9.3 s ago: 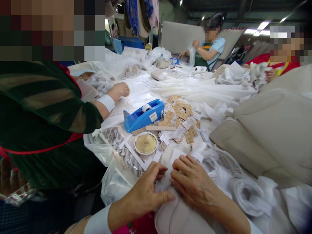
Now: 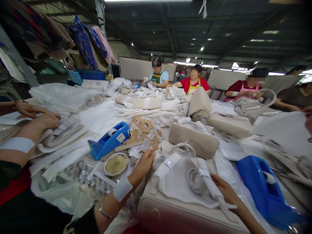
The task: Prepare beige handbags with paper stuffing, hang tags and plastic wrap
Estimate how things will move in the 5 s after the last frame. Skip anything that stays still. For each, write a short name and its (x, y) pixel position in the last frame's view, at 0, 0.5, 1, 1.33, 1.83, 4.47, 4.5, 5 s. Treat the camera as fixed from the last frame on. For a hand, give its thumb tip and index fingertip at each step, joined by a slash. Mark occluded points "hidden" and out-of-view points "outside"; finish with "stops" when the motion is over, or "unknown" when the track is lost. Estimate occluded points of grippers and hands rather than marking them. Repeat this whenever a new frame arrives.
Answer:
beige handbag with wrapped handles: (185, 198) (188, 201) (176, 194) (175, 198) (178, 198) (180, 195) (176, 199) (177, 206)
left hand: (157, 153)/(158, 150) (152, 177)/(156, 177) (155, 170)/(158, 164) (158, 160)/(158, 162) (164, 158)/(162, 157) (157, 179)/(151, 171) (157, 179)/(151, 171) (155, 188)/(152, 174)
right hand: (209, 180)/(205, 177) (232, 194)/(225, 185) (176, 200)/(164, 196) (175, 196)/(163, 185) (172, 199)/(164, 195) (162, 190)/(167, 192) (162, 190)/(168, 193) (164, 182)/(167, 189)

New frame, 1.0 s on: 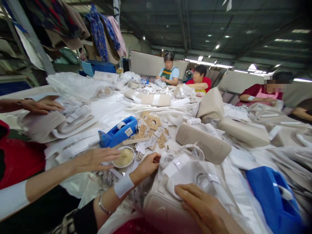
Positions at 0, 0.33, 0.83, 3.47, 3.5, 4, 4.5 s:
beige handbag with wrapped handles: (183, 195) (182, 199) (185, 199) (188, 197) (183, 201) (183, 207) (194, 212)
left hand: (161, 167)/(164, 162) (165, 158)/(164, 160) (171, 157)/(169, 156) (166, 177)/(159, 169) (166, 177)/(159, 169) (161, 186)/(159, 172) (167, 212)/(168, 191)
right hand: (185, 202)/(171, 195) (183, 197)/(171, 184) (181, 200)/(172, 195) (170, 189)/(176, 192) (170, 189)/(176, 193) (171, 181)/(175, 189) (174, 187)/(175, 198)

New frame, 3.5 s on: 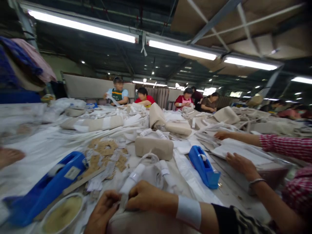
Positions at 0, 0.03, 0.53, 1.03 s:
beige handbag with wrapped handles: (146, 205) (143, 212) (145, 219) (151, 214)
left hand: (122, 201)/(116, 197) (122, 201)/(116, 197) (121, 214)/(117, 201) outside/(126, 214)
right hand: (129, 211)/(134, 209) (129, 210)/(134, 210) (131, 201)/(135, 207) (133, 205)/(135, 216)

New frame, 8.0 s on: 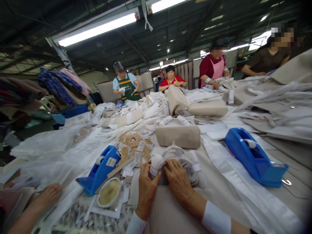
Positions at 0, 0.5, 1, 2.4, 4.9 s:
beige handbag with wrapped handles: (171, 198) (170, 200) (170, 193) (176, 175) (183, 174)
left hand: (158, 172)/(155, 164) (155, 167)/(155, 160) (171, 151)/(176, 142) (167, 149)/(172, 149) (181, 142)/(182, 141)
right hand: (168, 171)/(163, 170) (170, 170)/(164, 164) (168, 173)/(162, 172) (178, 149)/(174, 149) (144, 129)/(143, 130)

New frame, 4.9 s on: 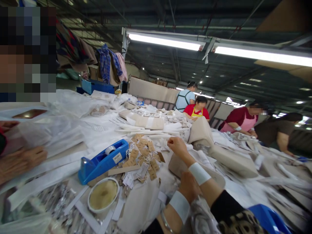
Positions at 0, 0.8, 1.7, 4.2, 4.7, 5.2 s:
brown hang tag with white label and string: hidden (236, 210) (241, 206) hidden hidden outside
left hand: (203, 183)/(205, 183) (240, 190)/(239, 182) (246, 202)/(239, 201) unknown
right hand: (169, 145)/(167, 145) (241, 189)/(237, 191) (245, 198)/(241, 199) unknown

